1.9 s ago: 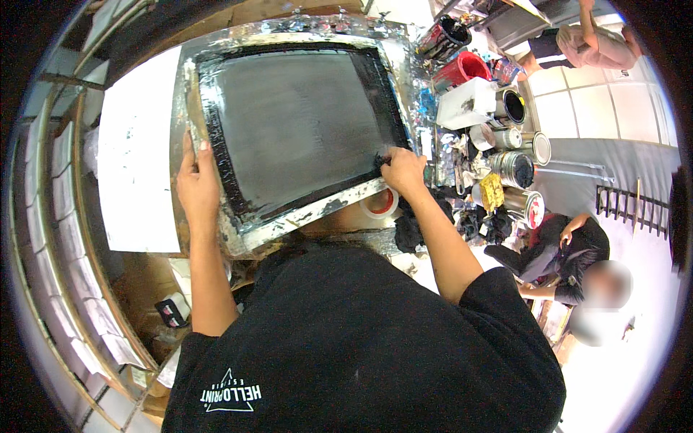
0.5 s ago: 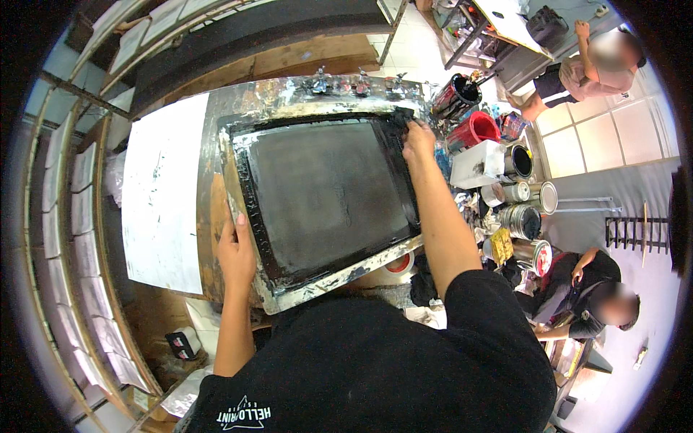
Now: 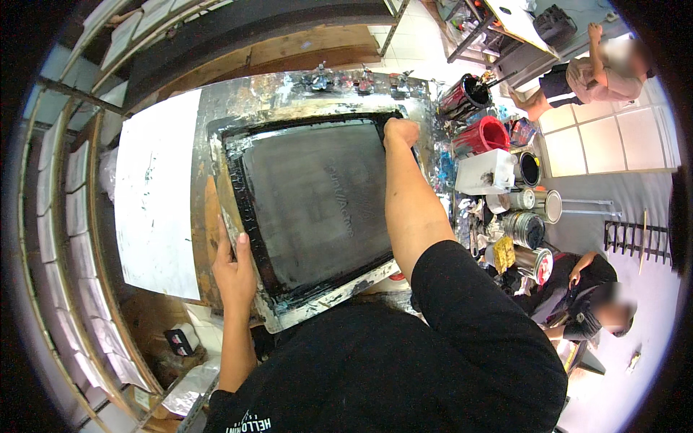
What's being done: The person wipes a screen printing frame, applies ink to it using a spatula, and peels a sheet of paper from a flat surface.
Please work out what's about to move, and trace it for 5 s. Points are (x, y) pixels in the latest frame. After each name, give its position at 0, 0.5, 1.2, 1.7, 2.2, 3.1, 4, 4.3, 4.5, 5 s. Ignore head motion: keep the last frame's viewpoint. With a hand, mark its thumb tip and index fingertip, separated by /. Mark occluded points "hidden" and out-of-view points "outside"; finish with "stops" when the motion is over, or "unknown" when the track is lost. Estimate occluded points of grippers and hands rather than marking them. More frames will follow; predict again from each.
ink-stained screen printing frame: (316, 204) (325, 201) (330, 192) (326, 188) (328, 189) (426, 231) (502, 406) (489, 388) (482, 375) (462, 354)
black wiping rag: (392, 119) (290, 127) (449, 223) (488, 298) (492, 285) hidden hidden hidden hidden hidden
left hand: (244, 233)/(221, 215) (245, 231)/(227, 217) (231, 219)/(217, 200) (225, 212)/(214, 198) (221, 204)/(219, 199) (222, 231)/(211, 187) (504, 387)/(495, 381) (493, 364)/(483, 361) (483, 350)/(477, 349) (465, 352)/(455, 348)
right hand: (395, 121)/(397, 125) (296, 126)/(300, 127) (462, 237)/(454, 217) (489, 308)/(493, 303) (475, 296)/(485, 287) (413, 331)/(415, 308) outside/(505, 432) (496, 416)/(483, 414) (473, 397)/(474, 392) (458, 360)/(449, 358)

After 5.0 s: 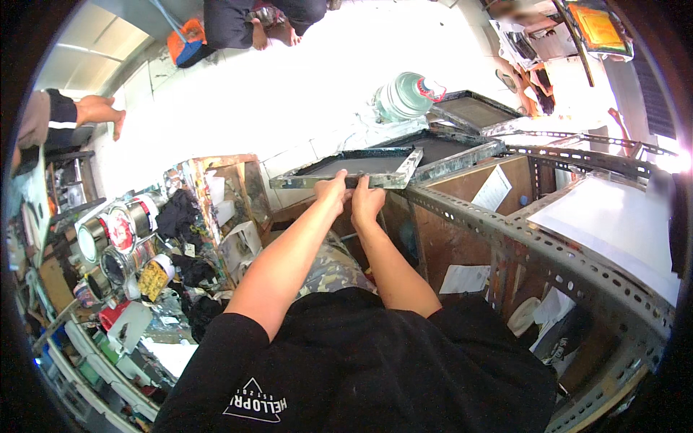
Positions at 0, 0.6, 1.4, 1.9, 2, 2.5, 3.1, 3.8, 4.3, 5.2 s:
ink-stained screen printing frame: (352, 168) (372, 144) (398, 145) hidden hidden hidden hidden hidden hidden hidden
large bundle of black rags: (204, 314) (204, 314) (204, 314) (204, 314) (204, 314) (204, 314) (204, 314) (204, 314) (204, 314) (216, 323)
left hand: (344, 169)/(341, 183) (300, 262)/(300, 261) (272, 281)/(279, 280) (251, 344)/(262, 341) (248, 359)/(258, 355) (269, 385)/(274, 378) (262, 380)/(266, 372) (263, 385)/(271, 375) (259, 389)/(272, 376) (247, 373)/(257, 363)
right hand: (360, 178)/(361, 187) (403, 135)/(400, 144) (413, 142)/(433, 144) (286, 160)/(284, 144) (243, 206)/(240, 186) (203, 205)/(176, 189) (196, 214)/(180, 201) (201, 262)/(192, 251) (212, 261)/(201, 254) (214, 326)/(194, 326)

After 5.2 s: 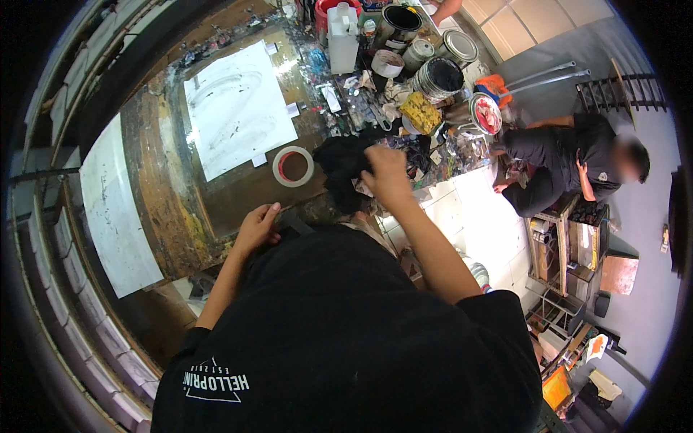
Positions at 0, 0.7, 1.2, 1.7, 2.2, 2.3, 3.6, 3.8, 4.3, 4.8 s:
large bundle of black rags: (349, 169) (350, 169) (351, 170) (360, 162) (404, 163) (409, 159) (393, 156) (387, 154) (363, 159) (351, 160)
left hand: (277, 205)/(279, 211) (282, 203)/(282, 205) (337, 187)/(315, 175) (345, 177)/(338, 148) (392, 179)/(387, 146) (402, 170)/(393, 143) (395, 174)/(391, 166) (387, 174)/(384, 164) (358, 177)/(357, 164) (352, 176)/(351, 164)
right hand: (367, 175)/(368, 150) (358, 192)/(372, 156) (366, 191)/(392, 178) (362, 175)/(373, 175) (410, 181)/(428, 173) (422, 170)/(441, 163) (408, 173)/(422, 148) (405, 174)/(416, 149) (387, 178)/(390, 154) (373, 192)/(380, 153)

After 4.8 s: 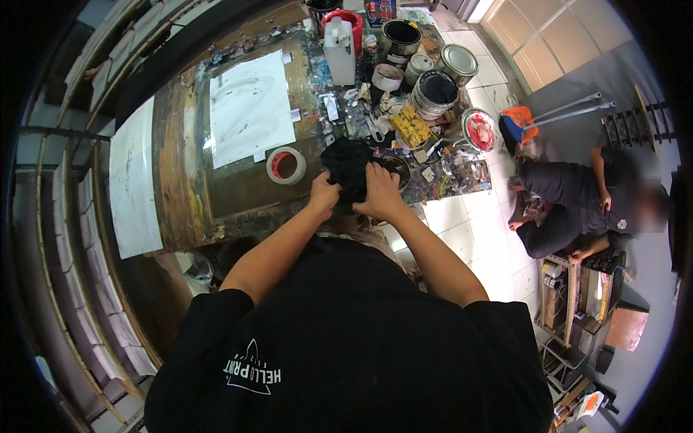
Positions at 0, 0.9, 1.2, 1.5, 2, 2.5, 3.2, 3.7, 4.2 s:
large bundle of black rags: (346, 169) (321, 144) (181, 211) (163, 264) (191, 264) hidden hidden hidden hidden
bunch of stained white and black rags: (377, 104) hidden hidden hidden hidden hidden (360, 93) (375, 99) (384, 105)
left hand: (343, 184)/(344, 172) (241, 248)/(250, 232) (196, 285)/(198, 290) (206, 276)/(200, 279) (210, 288)/(195, 288) (209, 286)/(197, 288) (208, 215)/(205, 214) (213, 212)/(204, 207) (214, 210)/(203, 206)
right hand: (359, 202)/(369, 163) (334, 183)/(335, 162) (200, 232)/(195, 218) (172, 271)/(173, 262) (190, 268)/(200, 259) (202, 224)/(195, 217) (361, 109)/(382, 93) (387, 108)/(387, 97) (393, 101)/(390, 93)

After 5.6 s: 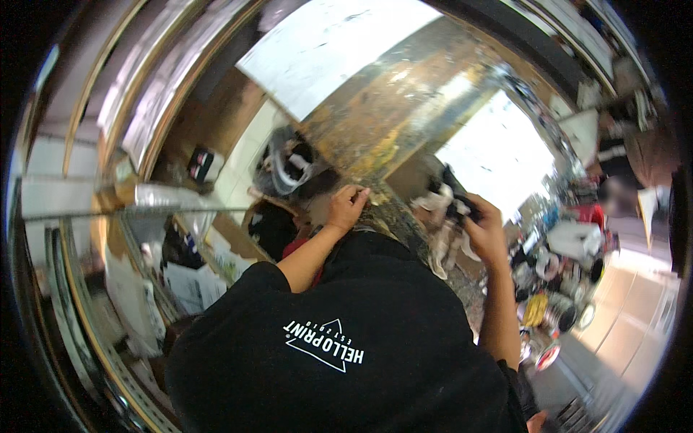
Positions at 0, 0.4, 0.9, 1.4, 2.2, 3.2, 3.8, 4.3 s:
bunch of stained white and black rags: (446, 216) (278, 143) hidden hidden hidden hidden hidden hidden
small dark cloth scrap: hidden hidden hidden (529, 261) (533, 238) (523, 240) (527, 250) (524, 233)
left hand: (364, 190)/(359, 188) (296, 196)/(288, 193) (294, 192)/(282, 189) (332, 149)/(323, 145) (400, 185)/(392, 171) (402, 189)/(393, 171) (405, 180)/(397, 174) (512, 226)/(515, 207)
right hand: (463, 219)/(461, 200) (296, 149)/(287, 134) (331, 180)/(326, 164) (504, 277)/(519, 266) (527, 244)/(532, 243) (527, 244)/(531, 245) (538, 247)/(541, 247) (530, 223)/(527, 214)

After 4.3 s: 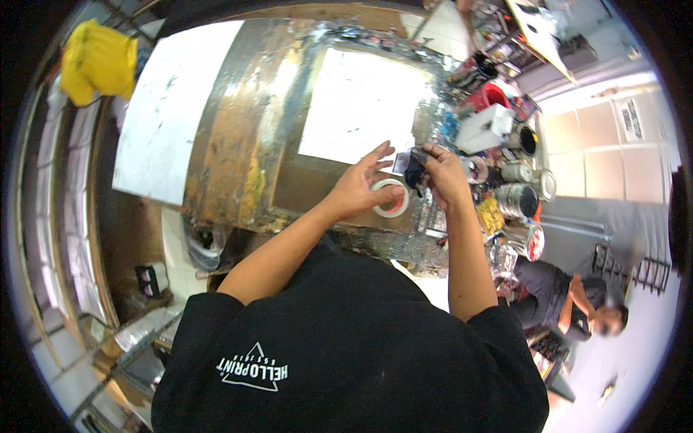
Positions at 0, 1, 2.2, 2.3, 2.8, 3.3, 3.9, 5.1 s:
small dark cloth scrap: (416, 170) (206, 235) hidden hidden hidden hidden hidden hidden
small black cloth scrap: (467, 212) (467, 212) (458, 226) (448, 222) (315, 214) (203, 235) hidden hidden
tape roll with red core: (390, 198) (390, 198) (390, 198) (390, 198) (390, 198) (390, 198) (388, 200) (434, 207)
left hand: (393, 176)/(389, 154) (195, 228)/(202, 227) (285, 173)/(284, 178) (304, 176)/(304, 176) (303, 218)/(310, 217) (203, 241)/(198, 237) (281, 160)/(273, 152) (316, 160)/(296, 136)
right hand: (418, 155)/(411, 149) (319, 228)/(310, 213) (452, 236)/(459, 230) (445, 237)/(452, 225) (325, 227)/(322, 211) (323, 231)/(313, 216) (390, 229)/(391, 215) (425, 77)/(428, 73)

